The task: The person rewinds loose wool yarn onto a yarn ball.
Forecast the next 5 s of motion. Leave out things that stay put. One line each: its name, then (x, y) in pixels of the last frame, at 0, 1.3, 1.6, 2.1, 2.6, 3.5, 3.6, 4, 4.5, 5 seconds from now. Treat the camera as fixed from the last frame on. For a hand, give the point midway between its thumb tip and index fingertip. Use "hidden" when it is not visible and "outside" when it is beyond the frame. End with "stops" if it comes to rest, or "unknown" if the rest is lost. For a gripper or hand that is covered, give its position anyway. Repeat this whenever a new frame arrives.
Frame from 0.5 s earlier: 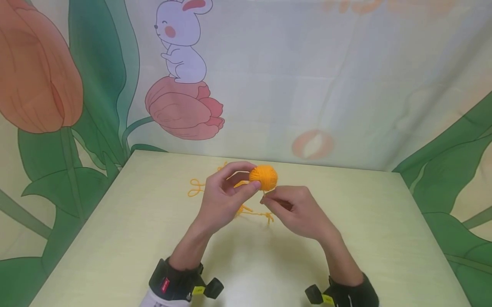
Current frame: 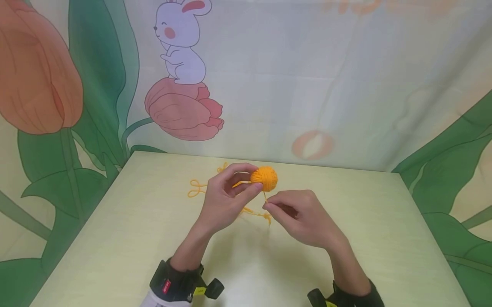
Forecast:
orange yarn ball: (264, 179) (277, 200) (280, 207) (277, 199) (270, 189) (267, 185) (267, 184) (266, 181) (267, 183) (273, 197)
loose orange yarn: (246, 208) (223, 182) (223, 183) (221, 182) (220, 182) (248, 213) (248, 213) (248, 212) (249, 212) (222, 181)
left hand: (253, 178) (266, 195) (267, 201) (264, 194) (262, 184) (257, 181) (257, 180) (256, 180) (258, 182) (265, 193)
right hand: (259, 205) (279, 190) (277, 185) (269, 186) (265, 191) (265, 192) (265, 191) (263, 200) (264, 204) (273, 192)

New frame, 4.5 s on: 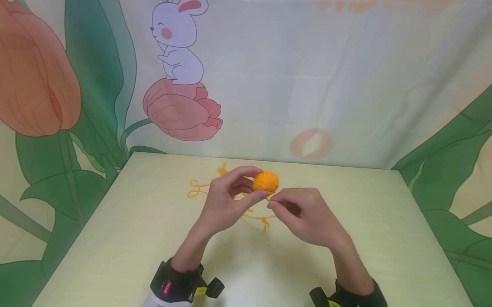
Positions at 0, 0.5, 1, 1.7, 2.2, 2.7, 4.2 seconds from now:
orange yarn ball: (266, 182) (272, 196) (278, 208) (274, 195) (266, 182) (263, 178) (277, 203)
loose orange yarn: (248, 211) (220, 181) (222, 183) (219, 181) (248, 208) (244, 210) (218, 188)
left hand: (257, 182) (264, 193) (267, 203) (261, 193) (254, 180) (252, 178) (266, 200)
right hand: (263, 203) (272, 192) (272, 187) (265, 186) (260, 195) (258, 202) (272, 189)

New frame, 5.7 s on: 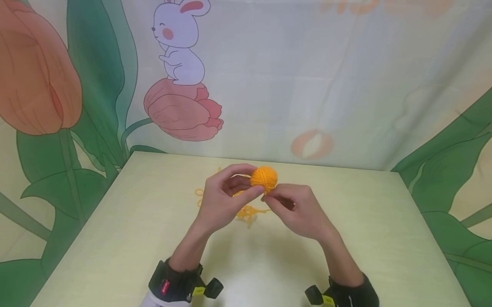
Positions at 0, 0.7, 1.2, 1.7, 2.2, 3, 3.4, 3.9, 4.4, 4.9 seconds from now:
orange yarn ball: (264, 179) (264, 179) (267, 184) (274, 202) (278, 211) (267, 186) (262, 180) (264, 181) (265, 183) (269, 189)
loose orange yarn: (247, 211) (250, 212) (253, 212) (248, 208) (248, 211) (258, 217) (256, 215) (256, 212) (257, 212) (261, 213)
left hand: (253, 178) (253, 178) (257, 183) (263, 198) (265, 206) (254, 184) (251, 179) (253, 180) (254, 181) (259, 187)
right hand: (258, 197) (260, 201) (267, 195) (273, 190) (272, 189) (259, 192) (257, 200) (261, 202) (264, 202) (272, 198)

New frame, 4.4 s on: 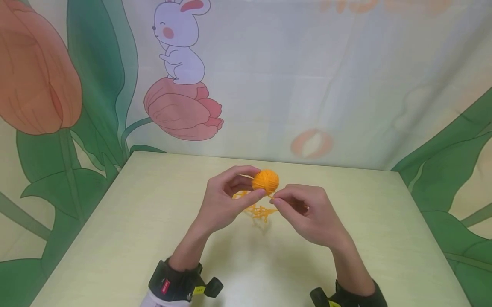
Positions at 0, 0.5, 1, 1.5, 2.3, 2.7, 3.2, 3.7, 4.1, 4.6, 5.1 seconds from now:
orange yarn ball: (266, 182) (270, 188) (277, 203) (278, 207) (268, 187) (266, 184) (267, 185) (269, 188) (272, 195) (277, 207) (277, 210)
loose orange yarn: (258, 211) (262, 212) (252, 207) (253, 210) (259, 212) (256, 211) (257, 213) (258, 215) (261, 219) (267, 226) (267, 227)
left hand: (255, 180) (259, 186) (265, 199) (264, 202) (255, 185) (254, 183) (256, 183) (257, 186) (262, 192) (266, 202) (264, 204)
right hand: (265, 201) (272, 197) (277, 191) (273, 188) (261, 196) (262, 203) (265, 204) (271, 198) (276, 195) (277, 191) (272, 189)

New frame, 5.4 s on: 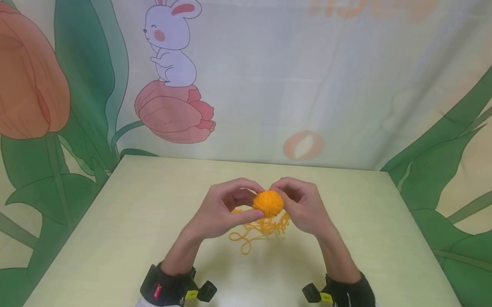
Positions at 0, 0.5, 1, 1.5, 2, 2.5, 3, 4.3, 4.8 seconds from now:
orange yarn ball: (268, 203) (260, 185) (259, 182) (262, 184) (266, 193) (272, 205) (272, 209) (254, 177) (256, 178)
left hand: (255, 200) (249, 184) (249, 181) (252, 183) (257, 190) (261, 201) (260, 203) (244, 177) (246, 178)
right hand: (261, 190) (254, 194) (255, 203) (260, 203) (269, 195) (268, 191) (267, 189) (253, 203) (257, 207)

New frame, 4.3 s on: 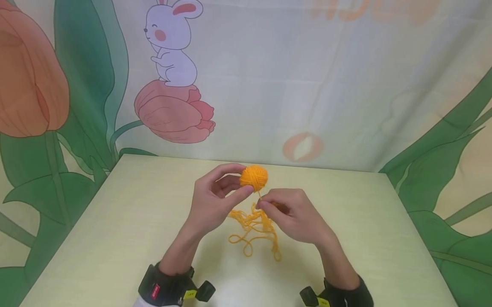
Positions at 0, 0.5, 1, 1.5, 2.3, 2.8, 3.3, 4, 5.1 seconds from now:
orange yarn ball: (254, 177) (256, 179) (260, 184) (264, 191) (272, 212) (268, 202) (260, 187) (255, 178) (265, 193)
loose orange yarn: (256, 223) (256, 224) (259, 225) (261, 226) (262, 232) (261, 230) stops
left hand: (244, 177) (245, 178) (250, 182) (254, 189) (259, 205) (256, 198) (248, 186) (245, 178) (255, 191)
right hand: (252, 203) (256, 207) (265, 202) (276, 192) (271, 186) (261, 189) (254, 194) (254, 204) (271, 200)

